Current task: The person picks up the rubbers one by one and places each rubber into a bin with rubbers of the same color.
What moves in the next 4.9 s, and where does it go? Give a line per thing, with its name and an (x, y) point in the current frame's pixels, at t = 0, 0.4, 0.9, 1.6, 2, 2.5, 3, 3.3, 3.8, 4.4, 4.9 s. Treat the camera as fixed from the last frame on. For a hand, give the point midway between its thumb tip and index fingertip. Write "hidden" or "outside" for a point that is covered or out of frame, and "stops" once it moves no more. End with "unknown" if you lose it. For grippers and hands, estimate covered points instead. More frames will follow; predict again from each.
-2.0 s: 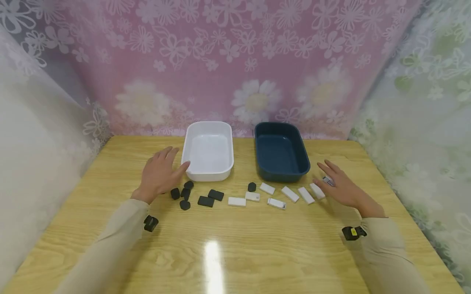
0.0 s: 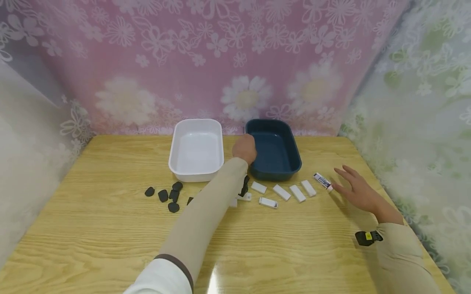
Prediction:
white eraser with printed sleeve: (323, 181) (323, 181) (323, 181) (322, 178) (317, 154) (282, 159) (268, 170) (265, 170) stops
right hand: (338, 176) (348, 179) (336, 179) (327, 181) (323, 159) (289, 161) (275, 171) (271, 171) (269, 167) (295, 156) (312, 178)

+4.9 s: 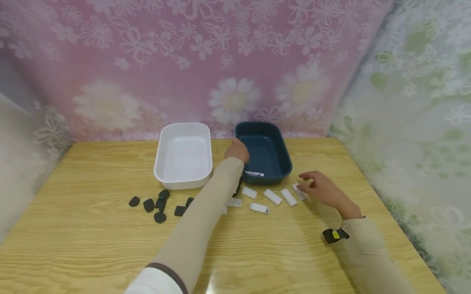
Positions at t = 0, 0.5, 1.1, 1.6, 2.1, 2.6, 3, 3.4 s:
white rectangular eraser: (300, 191) (300, 191) (299, 185) (288, 155) (257, 162) (251, 169) stops
right hand: (303, 181) (302, 188) (305, 185) (294, 157) (263, 163) (255, 167) (256, 162) (278, 158)

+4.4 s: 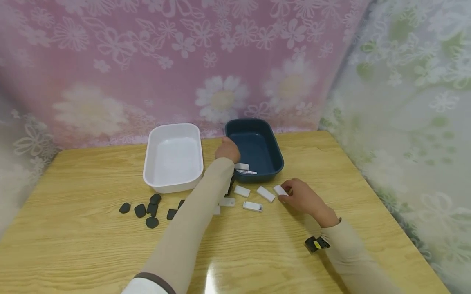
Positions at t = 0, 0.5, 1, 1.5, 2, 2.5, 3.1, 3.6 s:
white rectangular eraser: (282, 193) (280, 192) (291, 166) (260, 160) (258, 170) (261, 167) (258, 172) (262, 171)
right hand: (285, 192) (284, 194) (295, 168) (266, 161) (263, 170) (266, 168) (264, 171) (266, 164)

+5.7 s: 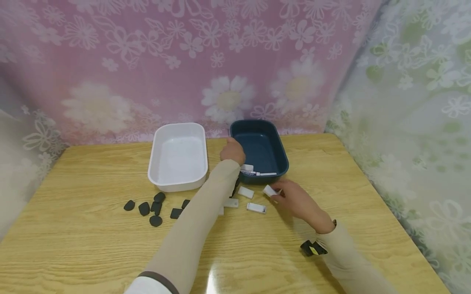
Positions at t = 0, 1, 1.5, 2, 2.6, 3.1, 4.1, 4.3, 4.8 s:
white rectangular eraser: (271, 192) (263, 162) (263, 168) stops
white eraser with dark markings: (256, 208) (256, 208) (256, 208) (256, 208) (256, 208) (256, 208) (256, 209) (256, 209) (272, 192)
right hand: (275, 194) (269, 164) (269, 169) (271, 161) (277, 183) (261, 209) (263, 210) (262, 210) (277, 194)

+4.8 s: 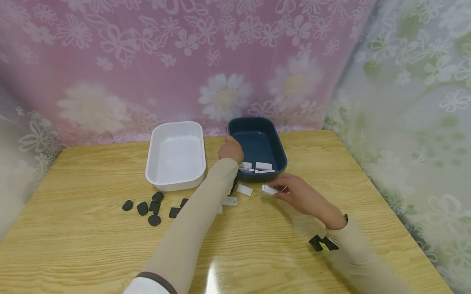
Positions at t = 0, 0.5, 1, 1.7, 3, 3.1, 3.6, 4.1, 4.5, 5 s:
white eraser with dark markings: (270, 189) (272, 152) (259, 150) (260, 157) stops
left hand: (240, 146) (239, 146) (239, 146) (238, 146) (239, 147) (239, 147) (237, 145) (242, 137) (235, 189) (236, 200)
right hand: (276, 192) (278, 154) (266, 152) (265, 157) (281, 138) stops

